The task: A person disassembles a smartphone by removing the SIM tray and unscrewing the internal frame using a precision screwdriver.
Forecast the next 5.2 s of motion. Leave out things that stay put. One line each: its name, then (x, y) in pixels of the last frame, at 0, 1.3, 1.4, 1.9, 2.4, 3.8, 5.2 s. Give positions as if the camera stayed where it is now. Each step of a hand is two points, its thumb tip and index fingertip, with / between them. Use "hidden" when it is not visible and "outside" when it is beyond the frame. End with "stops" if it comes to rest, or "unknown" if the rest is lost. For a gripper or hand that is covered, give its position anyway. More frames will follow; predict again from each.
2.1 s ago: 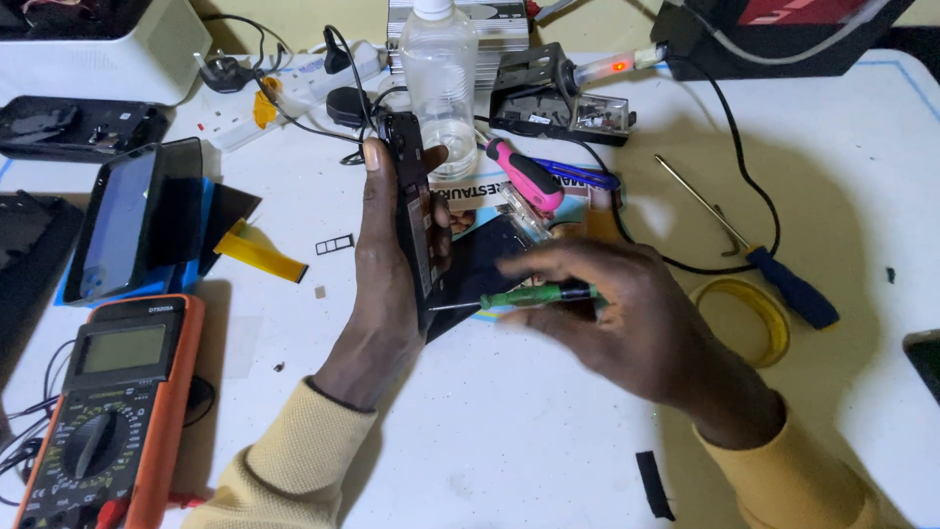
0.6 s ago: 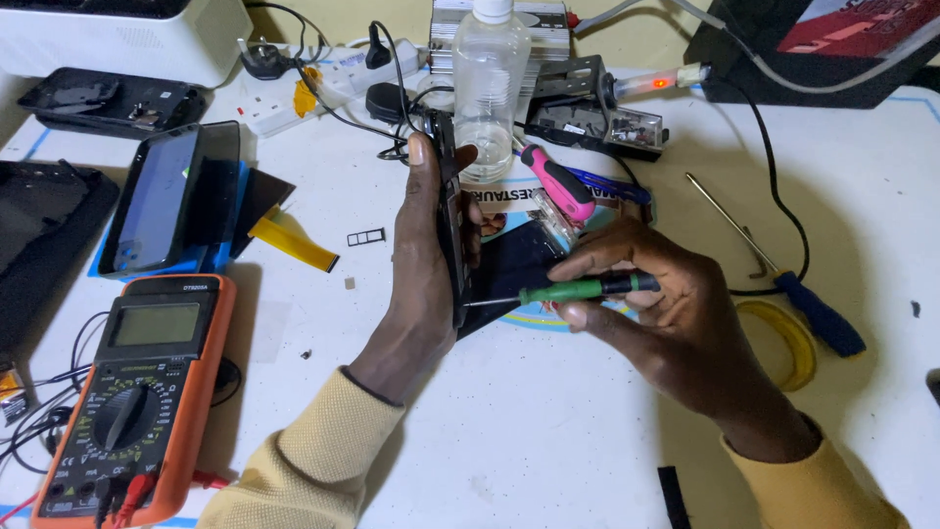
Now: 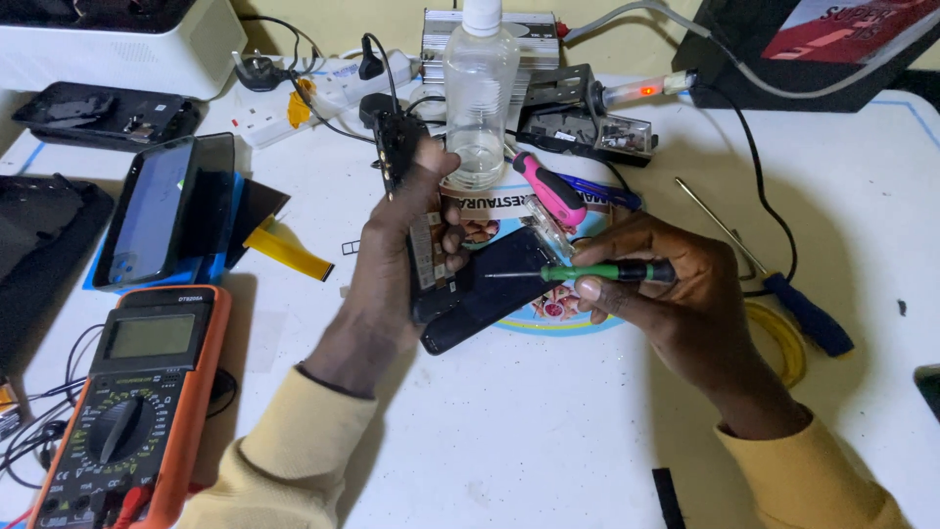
black Samsung smartphone with exposed battery: (419, 228) (434, 219) (435, 218) (434, 217) (439, 225) (423, 230) (421, 230)
green and black precision screwdriver: (585, 273) (506, 331) (503, 332) (500, 329) (516, 333) (531, 324) (535, 319)
left hand: (428, 161)/(468, 161) (370, 128)/(493, 152) (372, 127)/(491, 152) (374, 129)/(489, 153) (415, 137)/(467, 222) (383, 143)/(465, 156) (385, 143)/(435, 186)
right hand: (583, 286)/(583, 262) (507, 339)/(509, 318) (506, 342)/(506, 322) (505, 340)/(504, 319) (530, 327)/(533, 343) (530, 340)/(544, 322) (550, 308)/(539, 313)

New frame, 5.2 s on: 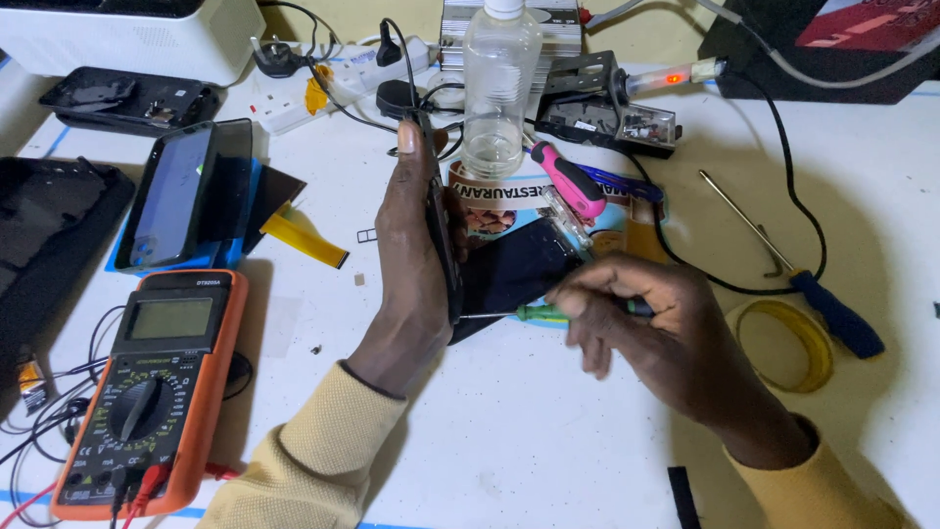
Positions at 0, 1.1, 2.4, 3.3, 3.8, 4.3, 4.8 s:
black Samsung smartphone with exposed battery: (439, 217) (493, 210) (456, 197) (471, 209) (474, 217) stops
green and black precision screwdriver: (552, 312) (598, 264) (541, 320) (542, 320) (552, 316) (564, 307) (569, 305)
left hand: (404, 128)/(453, 173) (499, 250)/(507, 231) (416, 131)/(504, 159) (464, 151)/(496, 183) (462, 152)/(499, 189) stops
right hand: (569, 300)/(557, 305) (608, 261)/(608, 251) (553, 330)/(552, 307) (553, 313)/(545, 328) (558, 317)/(558, 328) (568, 316)/(562, 304) (590, 298)/(587, 298)

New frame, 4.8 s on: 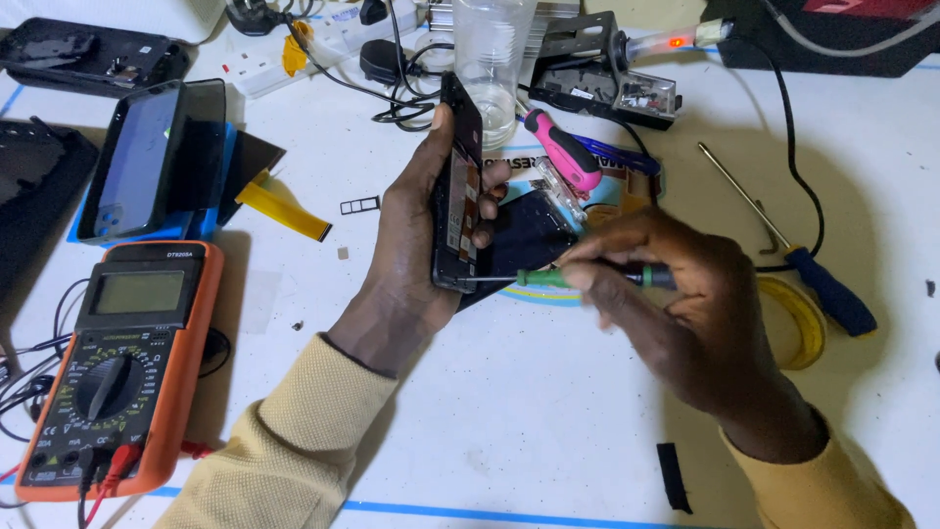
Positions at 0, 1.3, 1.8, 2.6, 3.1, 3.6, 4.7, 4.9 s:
black Samsung smartphone with exposed battery: (458, 185) (466, 189) (471, 220) (440, 158) (451, 162) (456, 170) (455, 183) (459, 183)
green and black precision screwdriver: (558, 276) (613, 214) (635, 194) (548, 296) (545, 297) (532, 300) (544, 284) (547, 285)
left hand: (440, 111)/(484, 154) (481, 156)/(535, 157) (497, 180)/(518, 195) (407, 106)/(502, 117) (420, 111)/(515, 119) (452, 131)/(476, 148) (460, 144)/(461, 141) (461, 146)/(461, 145)
right hand: (581, 269)/(577, 269) (627, 220)/(638, 209) (655, 196)/(654, 192) (568, 302)/(566, 272) (559, 308)/(556, 278) (540, 306)/(540, 287) (551, 282)/(550, 289) (545, 293)/(558, 274)

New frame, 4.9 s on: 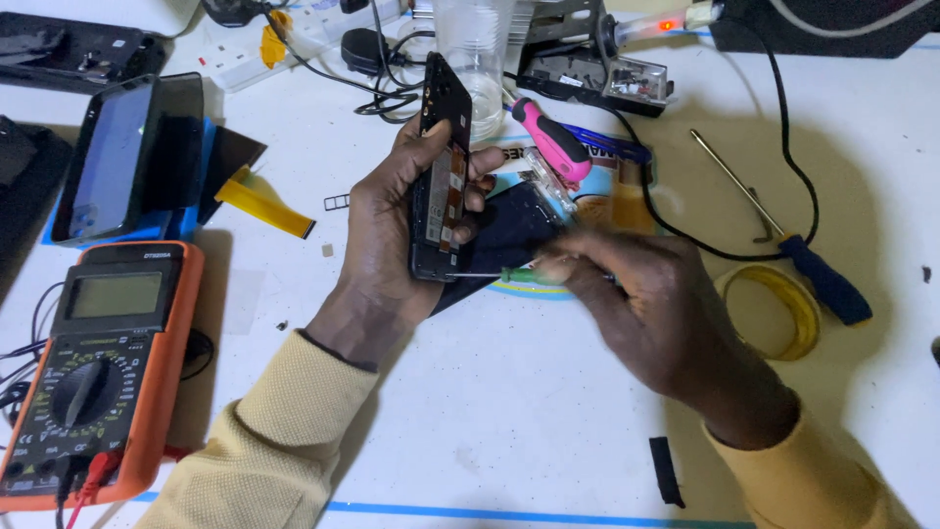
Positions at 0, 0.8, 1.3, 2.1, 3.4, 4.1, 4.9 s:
black Samsung smartphone with exposed battery: (442, 170) (432, 164) (435, 165) (449, 185) (417, 159) (418, 160) (439, 181)
green and black precision screwdriver: (535, 275) (542, 270) (542, 264) (616, 207) (574, 267) (570, 269) (544, 272)
left hand: (443, 131)/(443, 131) (432, 123)/(432, 123) (436, 126)/(435, 125) (449, 122)/(519, 137) (326, 68)/(487, 74) (327, 67)/(486, 77) (396, 90)/(484, 118)
right hand: (532, 283)/(545, 262) (551, 270)/(560, 251) (550, 275)/(564, 253) (615, 217)/(634, 201) (573, 262)/(581, 252) (568, 267)/(572, 253) (535, 278)/(542, 273)

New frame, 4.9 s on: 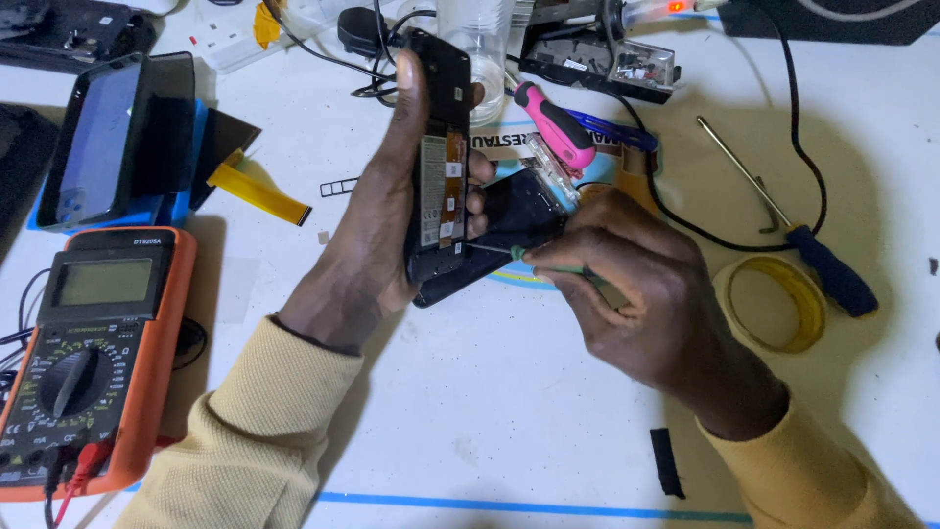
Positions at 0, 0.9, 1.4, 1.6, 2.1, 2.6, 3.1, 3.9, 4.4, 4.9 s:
black Samsung smartphone with exposed battery: (439, 165) (434, 180) (439, 189) (437, 193) (438, 190) (436, 184) (436, 181) (430, 173) (444, 178) (445, 191)
green and black precision screwdriver: (546, 260) (569, 250) (567, 263) (557, 267) (583, 242) (582, 245) (574, 252) (624, 197) (624, 195) (634, 185)
left hand: (395, 67)/(486, 100) (408, 84)/(487, 147) (415, 92)/(482, 158) (419, 92)/(477, 166) (410, 99)/(483, 161) (411, 92)/(479, 159) (410, 86)/(479, 157) (423, 81)/(487, 124) (422, 78)/(513, 126) (425, 92)/(505, 149)
right hand: (537, 266)/(544, 261) (564, 254)/(571, 246) (566, 262)/(577, 282) (556, 276)/(572, 280) (584, 252)/(599, 218) (603, 247)/(597, 237) (574, 255)/(589, 231) (632, 218)/(653, 182) (625, 214)/(647, 180) (638, 199)/(659, 175)

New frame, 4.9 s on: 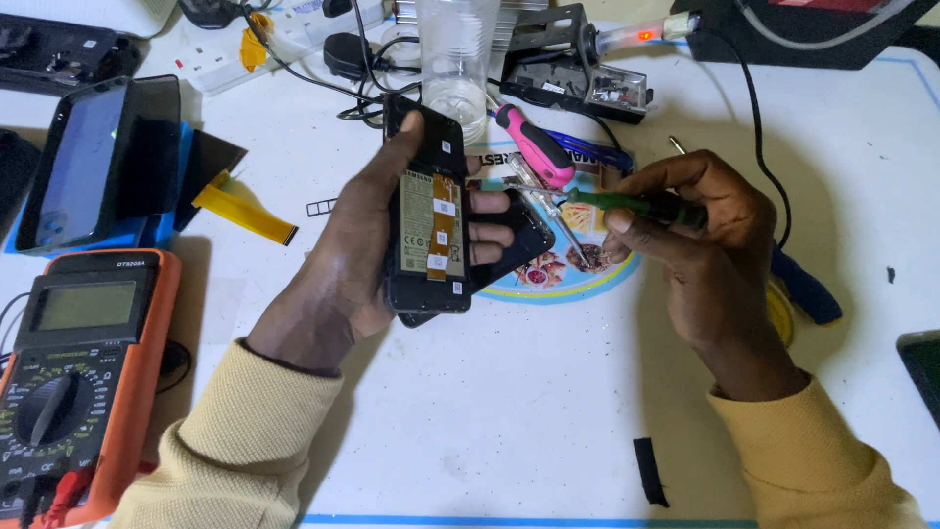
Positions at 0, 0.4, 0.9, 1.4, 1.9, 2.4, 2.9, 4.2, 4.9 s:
black Samsung smartphone with exposed battery: (429, 209) (410, 160) (413, 153) (410, 152) (412, 153) (410, 155) (414, 150) (418, 156) (417, 157)
green and black precision screwdriver: (608, 201) (572, 245) (550, 273) (553, 273) (535, 270) (525, 267) (531, 256) (538, 253) (545, 249)
left hand: (408, 116)/(486, 168) (355, 96)/(471, 119) (343, 87)/(468, 108) (341, 88)/(465, 107) (359, 90)/(446, 112) (365, 93)/(443, 123) (368, 95)/(458, 125) (371, 100)/(440, 121) (370, 101)/(439, 119)
right hand: (612, 214)/(630, 192) (572, 250)/(579, 233) (549, 279)/(551, 268) (553, 278)/(554, 266) (533, 278)/(536, 253) (532, 271)/(524, 274) (525, 261)/(536, 268) (541, 259)/(527, 263) (554, 262)/(546, 244)

